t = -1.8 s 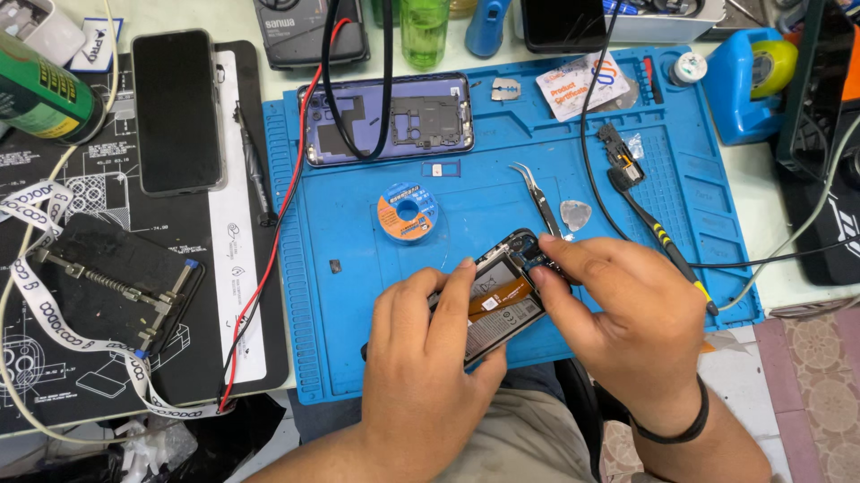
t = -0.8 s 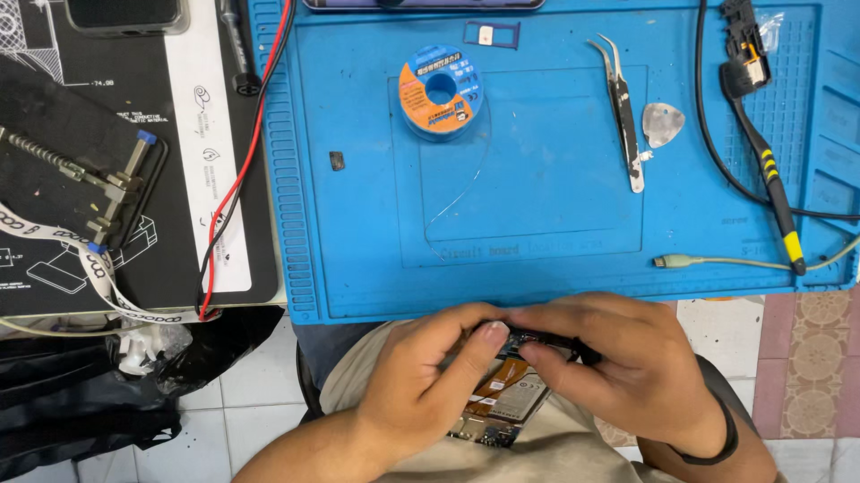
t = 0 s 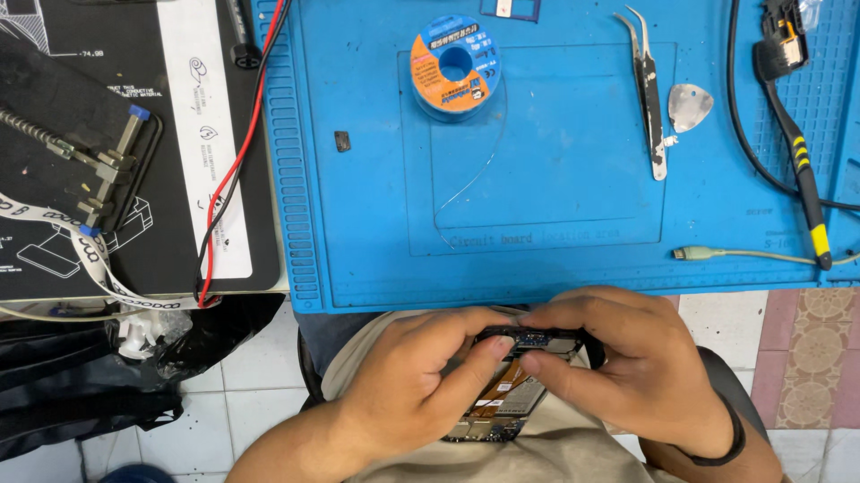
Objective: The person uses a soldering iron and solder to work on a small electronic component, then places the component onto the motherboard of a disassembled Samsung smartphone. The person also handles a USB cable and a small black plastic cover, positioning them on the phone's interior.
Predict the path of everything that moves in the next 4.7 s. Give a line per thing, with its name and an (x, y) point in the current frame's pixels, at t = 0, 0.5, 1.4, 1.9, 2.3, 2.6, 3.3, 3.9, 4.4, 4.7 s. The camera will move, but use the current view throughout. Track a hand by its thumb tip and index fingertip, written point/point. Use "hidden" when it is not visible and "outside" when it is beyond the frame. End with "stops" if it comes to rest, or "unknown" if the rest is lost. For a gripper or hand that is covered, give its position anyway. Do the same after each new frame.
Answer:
left hand: (503, 349)/(516, 329) (487, 365)/(500, 308) (485, 366)/(500, 316) (484, 380)/(500, 317) (481, 386)/(502, 327) (483, 384)/(504, 323) (496, 365)/(493, 350) (490, 358)/(489, 342) (490, 351)/(491, 329) (494, 347)/(499, 305)
right hand: (529, 360)/(533, 320) (531, 349)/(528, 313) (520, 354)/(519, 316) (514, 369)/(514, 345) (518, 376)/(525, 359) (514, 377)/(519, 355) (509, 376)/(515, 358) (515, 373)/(512, 347) (527, 352)/(512, 330) (538, 329)/(528, 312)

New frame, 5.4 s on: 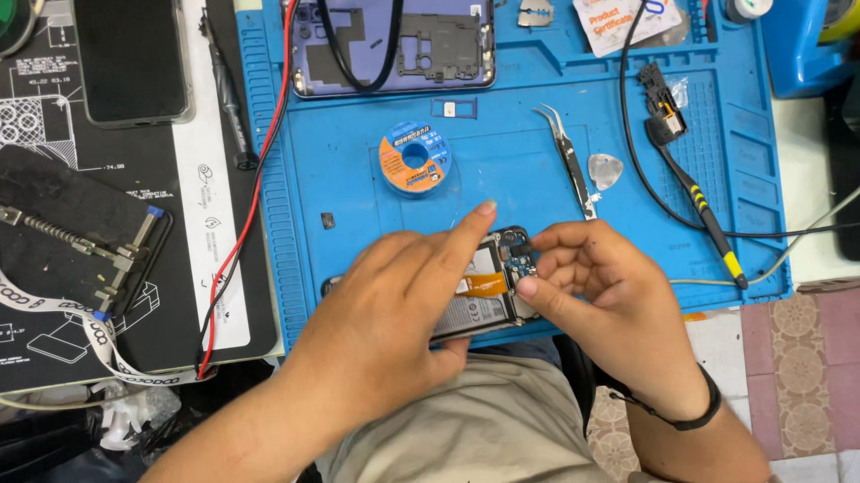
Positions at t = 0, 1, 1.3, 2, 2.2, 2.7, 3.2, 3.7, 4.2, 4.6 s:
disassembled Samsung smartphone: (450, 288) (414, 279) (415, 269) (450, 272) (450, 270) (448, 270) (446, 269) (450, 274) (434, 288) (436, 286)
pale grey-green USB cable: (766, 275) (766, 275) (755, 253) (719, 250) (719, 248) (711, 248) (707, 245) (695, 262) stops
left hand: (455, 347)/(480, 210) (411, 353)/(378, 250) (476, 344)/(474, 249) (517, 323)/(531, 259) (517, 319)/(530, 259) (518, 318)/(531, 259) (515, 317)/(528, 257) (470, 314)/(487, 189) (411, 257)/(418, 185) (411, 247)/(402, 214)
right hand: (529, 289)/(536, 247) (523, 308)/(531, 243) (621, 293)/(616, 268) (571, 285)/(578, 267) (569, 280)/(576, 263) (566, 280)/(569, 263) (561, 289)/(559, 261) (509, 305)/(531, 279) (532, 250)/(541, 228) (530, 226)/(540, 201)

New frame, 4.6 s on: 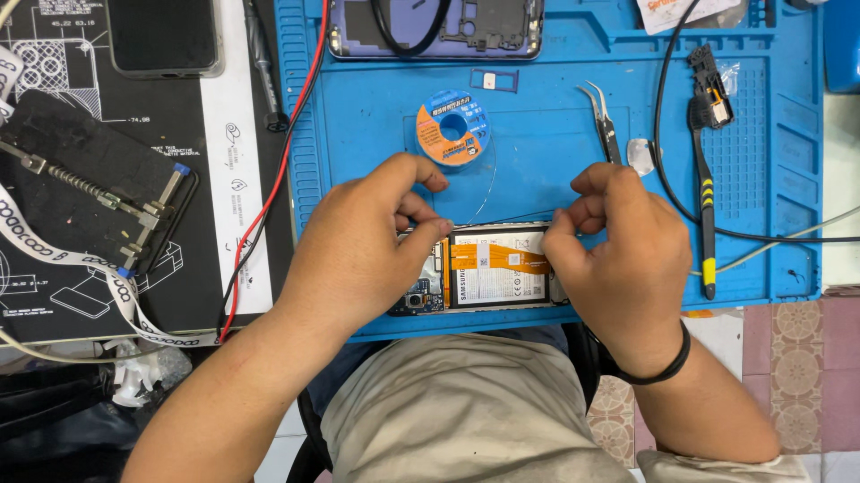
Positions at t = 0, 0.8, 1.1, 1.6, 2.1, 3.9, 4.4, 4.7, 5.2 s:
disassembled Samsung smartphone: (465, 268) (469, 267) (469, 265) (478, 263) (478, 259) (488, 248) (475, 264) (478, 275) (487, 277)
left hand: (443, 226)/(436, 192) (459, 220)/(439, 202) (466, 220)/(438, 204) (526, 222)/(491, 203) (553, 217)/(509, 198) (517, 233)/(492, 209) (542, 278)/(539, 224) (536, 337)/(542, 239) (540, 346)/(555, 244)
right hand: (566, 212)/(582, 187) (562, 227)/(579, 199) (581, 225)/(591, 207) (587, 262)/(579, 237) (577, 252)/(585, 236) (533, 263)/(537, 238) (571, 273)/(581, 252) (562, 283)/(578, 269) (574, 279)/(586, 270)

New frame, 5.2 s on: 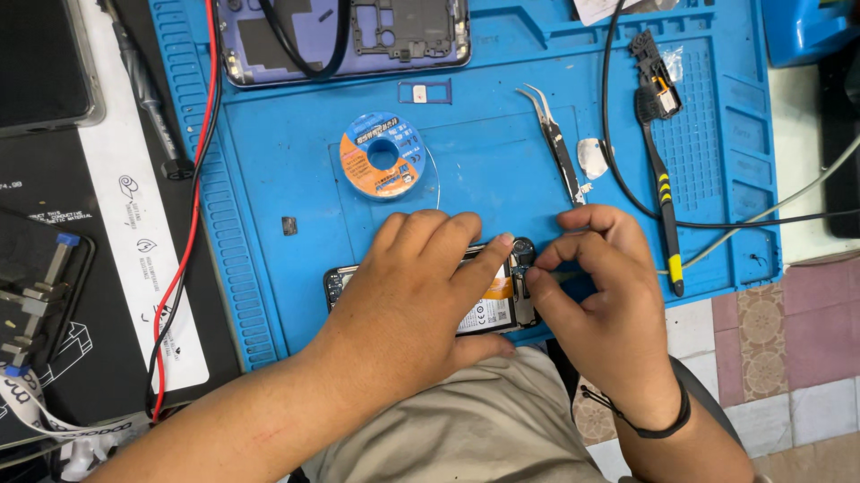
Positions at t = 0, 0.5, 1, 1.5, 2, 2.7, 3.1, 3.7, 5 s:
disassembled Samsung smartphone: (433, 293) (429, 292) (428, 290) (428, 293) (427, 293) (427, 294) (428, 293) (427, 294) (416, 299)
left hand: (503, 365)/(507, 243) (500, 358)/(511, 244) (507, 348)/(506, 254) (501, 350)/(505, 255) (500, 350)/(503, 256) (501, 351)/(503, 258) (505, 348)/(504, 268) (504, 348)/(503, 263) (495, 268)/(496, 243)

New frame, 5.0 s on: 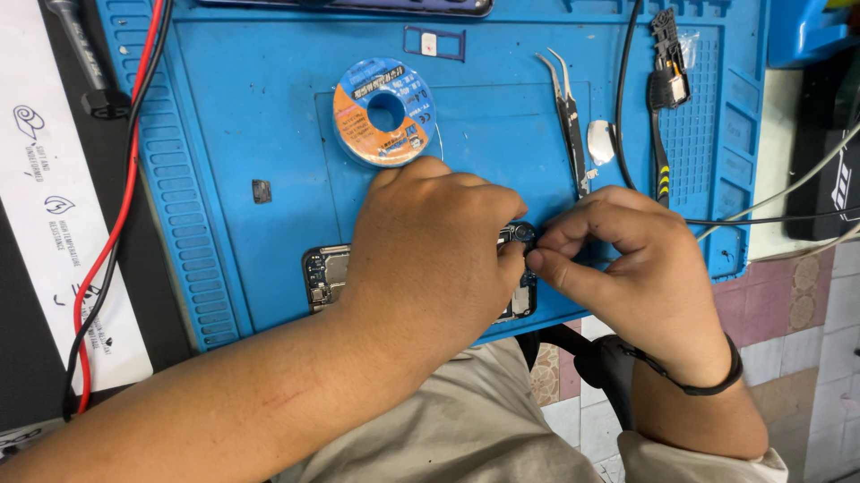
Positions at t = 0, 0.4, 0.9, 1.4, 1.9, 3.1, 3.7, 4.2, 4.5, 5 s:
disassembled Samsung smartphone: (419, 282) (422, 281) (421, 283) (429, 281) (443, 291) (446, 274) (444, 269) (438, 269) (438, 268) (444, 265)
left hand: (513, 250)/(515, 222) (518, 253)/(513, 227) (518, 253)/(513, 230) (523, 251)/(520, 229) (535, 247)/(531, 217) (533, 240)/(531, 208) (532, 237)/(525, 210) (527, 235)/(521, 209) (527, 239)/(525, 208) (527, 226)/(528, 204)
right hand: (536, 263)/(550, 247) (539, 261)/(554, 247) (538, 260)/(552, 250) (538, 258)/(555, 251) (533, 251)/(551, 245) (540, 246)/(555, 239) (535, 251)/(551, 237) (535, 245)/(553, 240) (536, 245)/(553, 240) (534, 253)/(552, 236)

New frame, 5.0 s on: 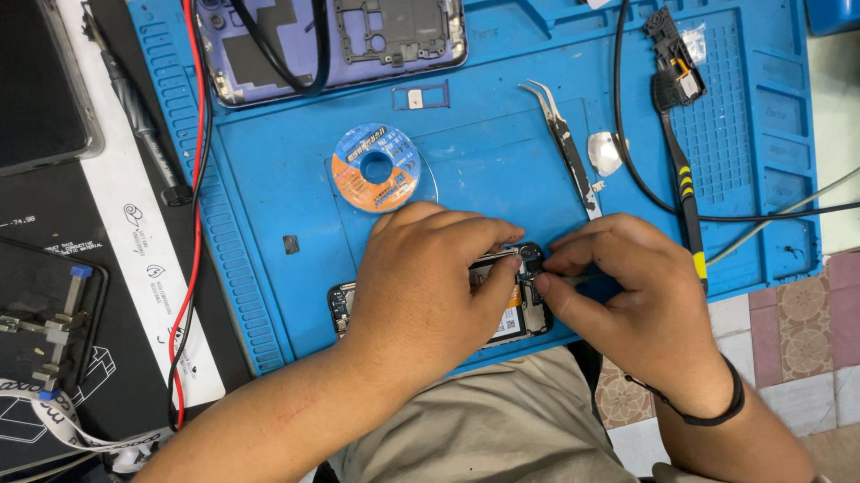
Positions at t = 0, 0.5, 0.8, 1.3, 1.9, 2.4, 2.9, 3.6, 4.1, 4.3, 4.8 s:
left hand: (516, 263)/(517, 241) (515, 279)/(522, 244) (524, 340)/(508, 249) (504, 367)/(503, 244) (508, 373)/(502, 250) (528, 342)/(537, 232) (529, 347)/(532, 232) (518, 343)/(524, 250) (521, 343)/(523, 250) (524, 341)/(515, 269) (522, 341)/(506, 286)
right hand: (544, 284)/(558, 267) (553, 287)/(565, 268) (547, 311)/(556, 283) (538, 313)/(549, 277) (530, 322)/(541, 279) (550, 292)/(558, 251) (551, 284)/(560, 237) (549, 289)/(557, 213) (548, 275)/(549, 209) (546, 276)/(564, 214) (538, 276)/(591, 195)

